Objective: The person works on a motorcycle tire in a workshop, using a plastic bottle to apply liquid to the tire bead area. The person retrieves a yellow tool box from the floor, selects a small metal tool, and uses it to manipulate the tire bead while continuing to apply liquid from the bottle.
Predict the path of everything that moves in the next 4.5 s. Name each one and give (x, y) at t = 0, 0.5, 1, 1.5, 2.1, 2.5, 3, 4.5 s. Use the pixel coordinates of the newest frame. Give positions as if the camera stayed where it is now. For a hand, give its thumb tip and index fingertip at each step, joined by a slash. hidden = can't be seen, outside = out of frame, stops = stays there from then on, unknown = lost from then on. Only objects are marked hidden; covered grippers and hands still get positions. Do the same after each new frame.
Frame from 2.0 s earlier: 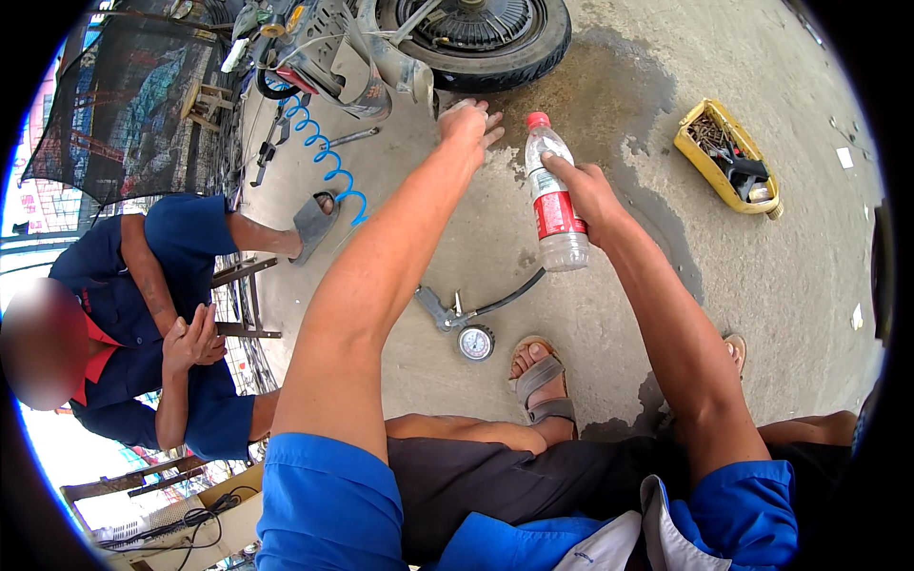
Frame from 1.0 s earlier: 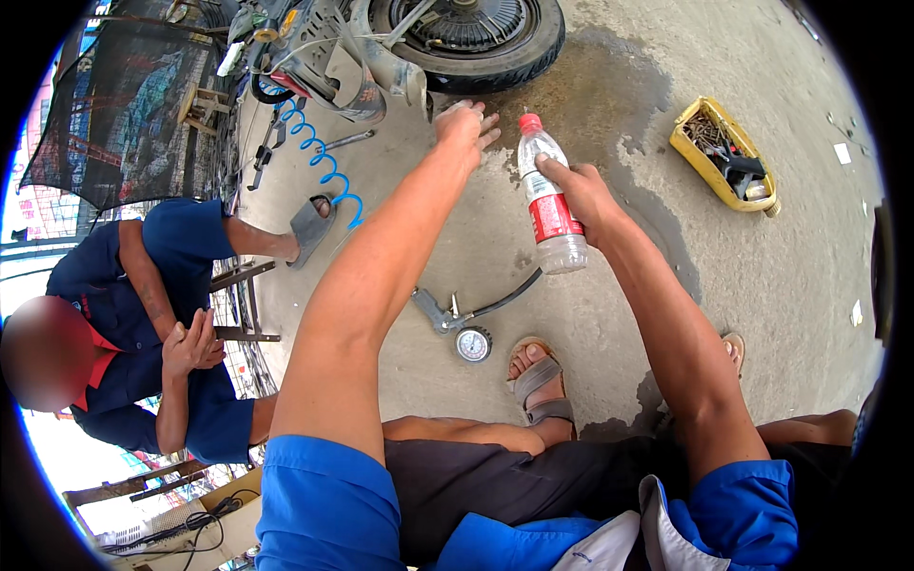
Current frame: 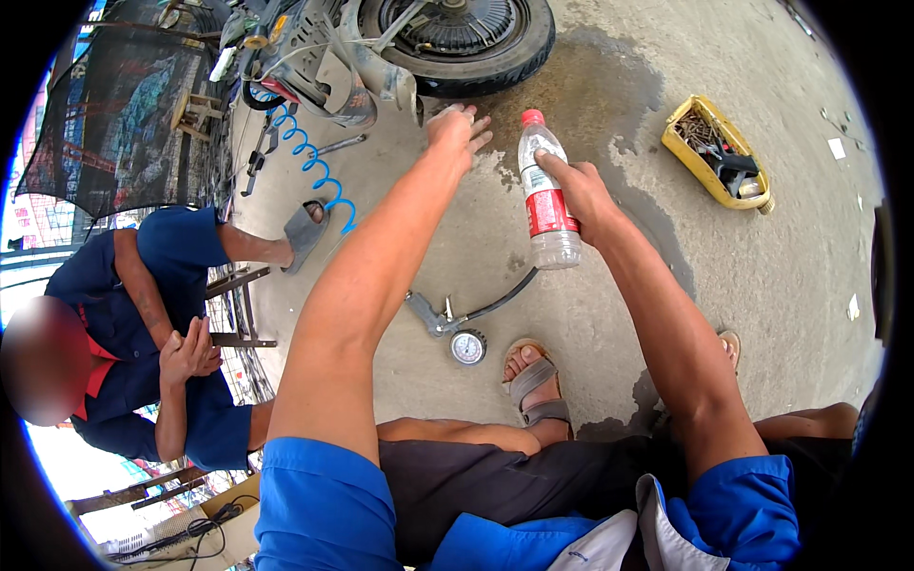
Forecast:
left hand: (471, 113)/(460, 106) (473, 111)/(463, 104) (476, 107)/(472, 102) (464, 106)/(462, 98) (473, 117)/(461, 107) (477, 116)/(465, 105) (480, 111)/(471, 98) (481, 129)/(462, 112)
right hand: (539, 156)/(538, 181) (524, 172)/(529, 193) (548, 150)/(551, 175) (546, 148)/(544, 177) (524, 170)/(529, 192) (551, 150)/(550, 175) stops

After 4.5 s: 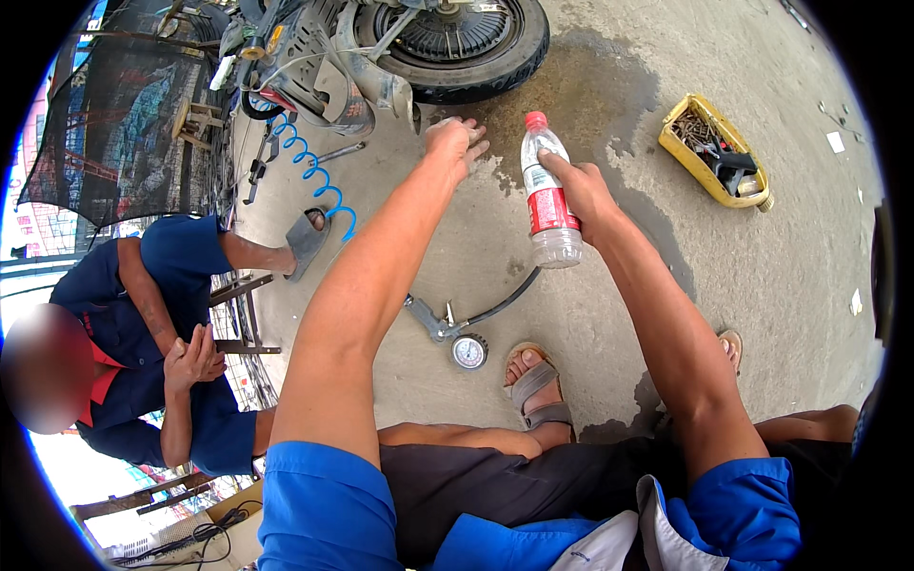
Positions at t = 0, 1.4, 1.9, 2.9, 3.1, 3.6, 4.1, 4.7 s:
clear plastic bottle with red cap and label: (548, 193) (549, 193) (549, 193) (548, 194) (551, 192) (550, 192) (531, 214) (550, 193)
left hand: (478, 135)/(459, 118) (481, 124)/(469, 109) (464, 110)/(461, 101) (466, 124)/(456, 112) (473, 116)/(467, 107) (453, 113)/(449, 104) (473, 122)/(466, 113) (472, 112)/(468, 103)
right hand: (543, 154)/(540, 182) (542, 158)/(542, 182) (541, 157)/(542, 182) (540, 160)/(544, 184) (546, 154)/(547, 179) (545, 157)/(549, 181) (517, 180)/(526, 203) (544, 159)/(547, 181)

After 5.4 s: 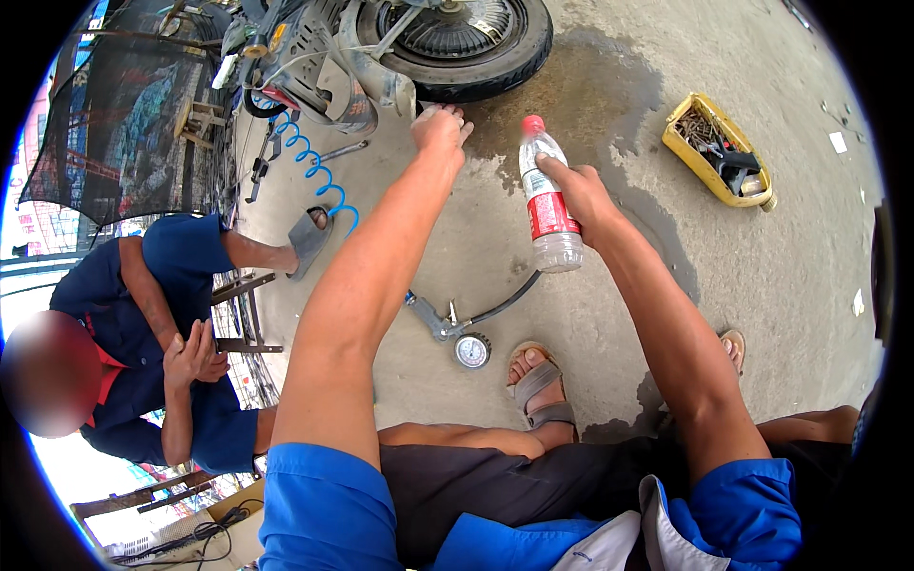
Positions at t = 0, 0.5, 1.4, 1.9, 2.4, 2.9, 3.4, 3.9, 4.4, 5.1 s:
left hand: (460, 118)/(447, 99) (463, 120)/(448, 104) (467, 123)/(457, 111) (468, 120)/(457, 110) (473, 106)/(470, 100) (451, 113)/(443, 105) (473, 116)/(463, 108) (469, 109)/(462, 101) (463, 128)/(454, 111) (471, 122)/(456, 111)

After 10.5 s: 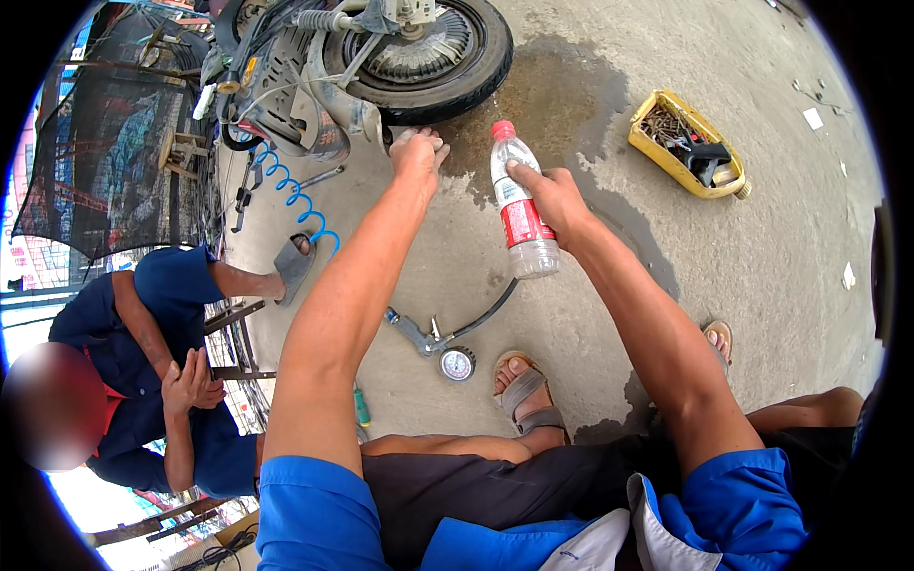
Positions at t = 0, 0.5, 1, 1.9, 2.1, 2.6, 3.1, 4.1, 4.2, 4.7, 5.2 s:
clear plastic bottle with red cap and label: (521, 203) (522, 200) (518, 205) (522, 205) (522, 204) (521, 205) (521, 205) (528, 199) (528, 199) (524, 204) (512, 221)
left hand: (440, 142)/(426, 123) (442, 144)/(426, 123) (442, 151)/(423, 131) (457, 146)/(441, 131) (464, 144)/(446, 128) (451, 131)/(439, 121) (432, 139)/(417, 122) (472, 140)/(457, 120) (462, 142)/(445, 123) (444, 143)/(420, 120) (442, 145)/(414, 123)
right hand: (511, 170)/(515, 197) (515, 168)/(518, 194) (509, 172)/(513, 196) (511, 172)/(514, 198) (514, 168)/(516, 194) (511, 171)/(512, 197) (511, 172)/(513, 198) (521, 162)/(521, 190) (520, 164)/(519, 190) (513, 168)/(514, 195) (495, 188)/(503, 210)

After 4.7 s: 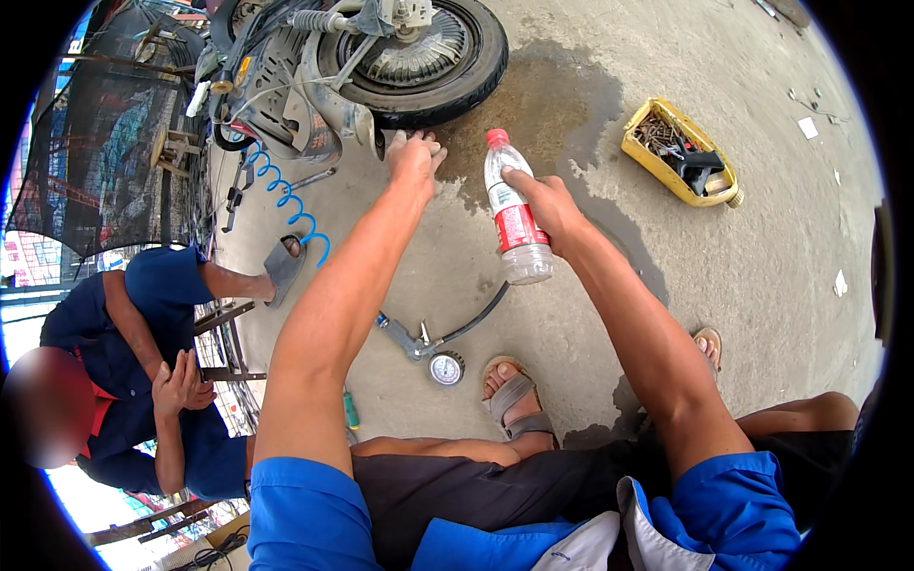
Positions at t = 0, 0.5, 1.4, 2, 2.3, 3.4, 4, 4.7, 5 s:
clear plastic bottle with red cap and label: (516, 210) (503, 227) (515, 215) (498, 228) (507, 217) stops
right hand: (506, 174)/(506, 201) (487, 194)/(495, 216) (505, 181)/(505, 205) (482, 194)/(490, 216) (494, 185)/(498, 208) stops

